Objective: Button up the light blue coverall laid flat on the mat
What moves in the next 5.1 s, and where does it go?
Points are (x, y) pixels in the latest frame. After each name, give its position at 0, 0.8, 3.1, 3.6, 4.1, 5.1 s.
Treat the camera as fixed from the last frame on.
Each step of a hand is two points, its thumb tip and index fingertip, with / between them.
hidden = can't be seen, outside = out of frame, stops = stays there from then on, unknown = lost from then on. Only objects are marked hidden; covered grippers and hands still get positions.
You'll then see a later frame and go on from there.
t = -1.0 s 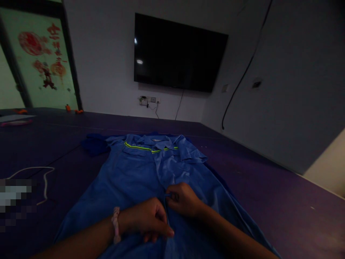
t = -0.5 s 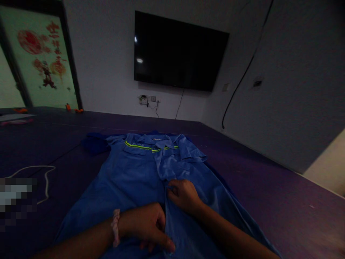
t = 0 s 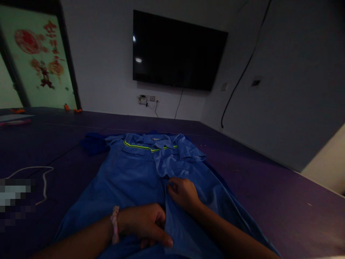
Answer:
left hand: (174, 249)/(162, 246) outside/(153, 252) outside (163, 252)/(161, 258) (173, 258)/(164, 253) (175, 252)/(161, 250)
right hand: (168, 187)/(168, 186) (164, 197)/(161, 197) unknown

